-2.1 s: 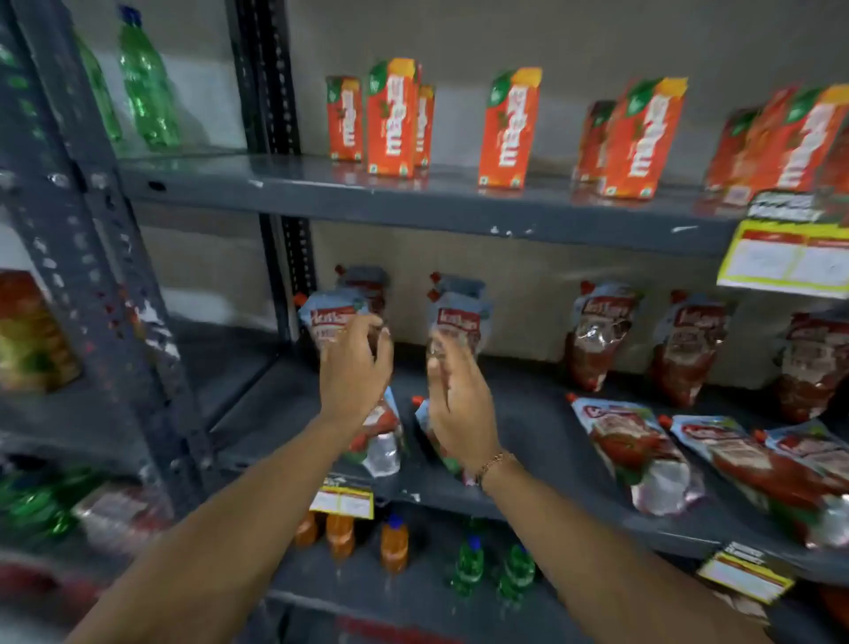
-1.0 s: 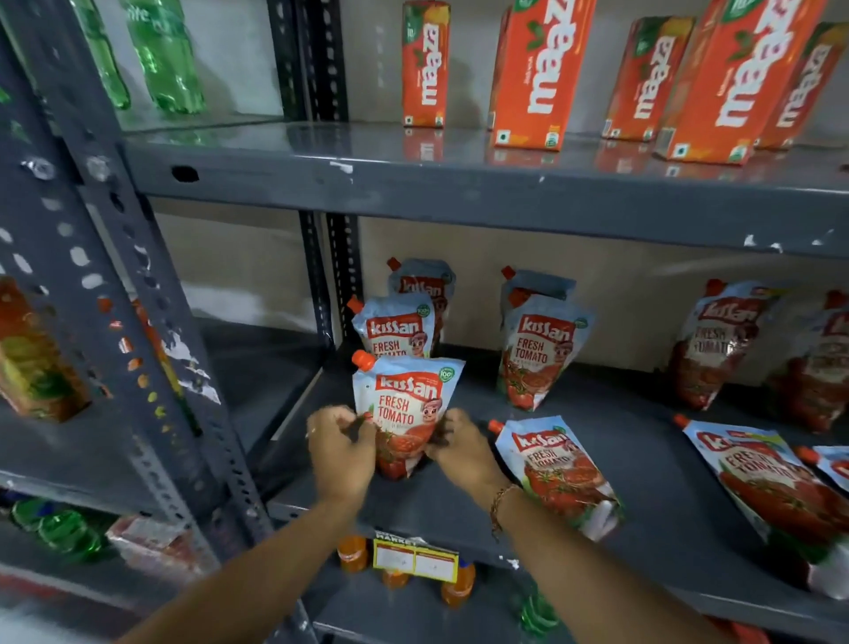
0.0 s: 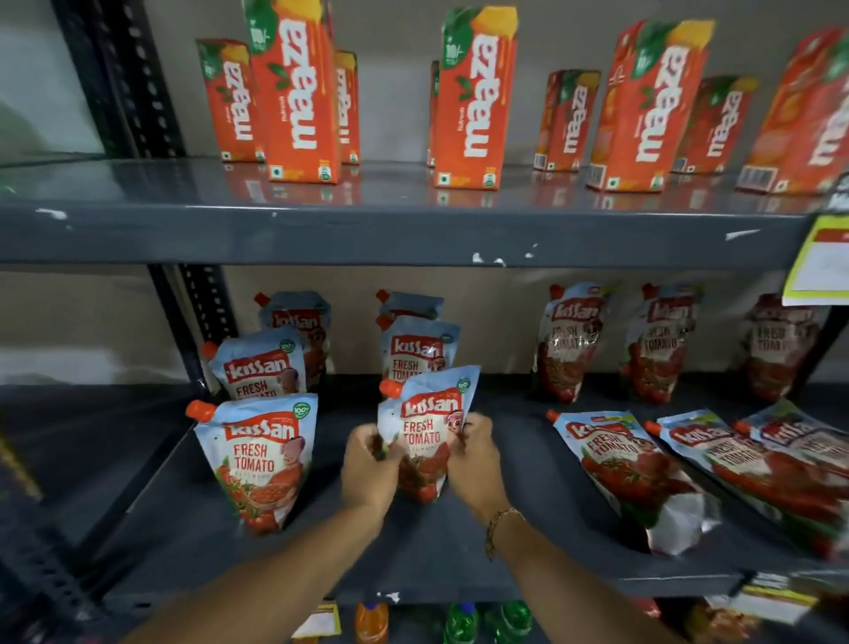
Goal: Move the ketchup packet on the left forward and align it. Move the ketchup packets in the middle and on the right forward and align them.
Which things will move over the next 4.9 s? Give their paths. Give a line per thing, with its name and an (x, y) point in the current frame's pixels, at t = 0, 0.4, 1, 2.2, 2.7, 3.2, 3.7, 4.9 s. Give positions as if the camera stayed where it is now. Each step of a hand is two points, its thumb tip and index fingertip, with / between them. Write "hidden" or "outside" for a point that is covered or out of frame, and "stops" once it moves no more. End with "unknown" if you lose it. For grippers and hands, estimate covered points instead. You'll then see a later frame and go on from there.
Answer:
small Kissan ketchup pouch: (427, 433) (404, 434) stops
large Kissan ketchup pouch: (633, 474) (610, 476) (623, 415) (664, 411) stops
large Kissan ketchup pouch: (749, 471) (749, 471) (749, 471) (776, 410) (792, 401) stops
large Kissan ketchup pouch: (805, 444) (805, 444) (805, 444) (805, 444) (809, 460) (839, 418) outside outside
left hand: (404, 444)/(391, 437) (537, 452)/(544, 458) (600, 422)/(592, 412) (734, 414)/(723, 400) (803, 457)/(805, 466) outside/(836, 421) outside (829, 411)/(820, 434)
right hand: (453, 438)/(454, 421) (603, 428)/(630, 423) (662, 415)/(667, 396) (789, 423)/(776, 402) (848, 438)/outside outside outside outside

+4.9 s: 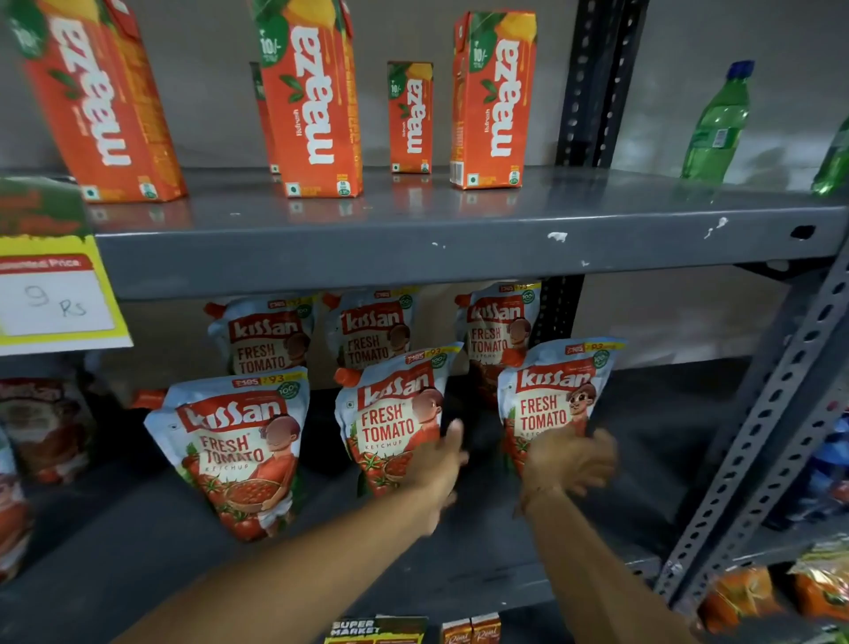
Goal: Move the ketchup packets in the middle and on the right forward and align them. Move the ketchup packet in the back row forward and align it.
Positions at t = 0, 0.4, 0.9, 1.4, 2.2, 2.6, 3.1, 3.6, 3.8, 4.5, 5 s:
small Kissan ketchup pouch: (9, 511) (9, 511) (9, 511) (9, 511) (9, 511) (9, 511) (9, 511) outside outside outside outside
large Kissan ketchup pouch: (236, 451) (236, 451) (236, 451) (236, 451) (244, 450) (260, 448) (272, 456) stops
large Kissan ketchup pouch: (393, 418) (400, 425) (406, 423) (422, 430) (422, 430) (422, 430) (422, 430) (422, 430) (422, 430) (422, 430) hidden
left hand: (457, 422)/(468, 445) (364, 395)/(328, 424) (361, 377)/(355, 400) (230, 464)/(261, 493) (193, 399)/(202, 423) (188, 399)/(213, 426) outside outside outside outside outside
right hand: (569, 429)/(590, 437) (443, 389)/(440, 385) (443, 375)/(436, 374) (396, 465)/(390, 479) (295, 399)/(285, 405) (300, 397)/(300, 403) (121, 484)/(119, 509) (8, 461)/(1, 465) (10, 461)/outside outside outside

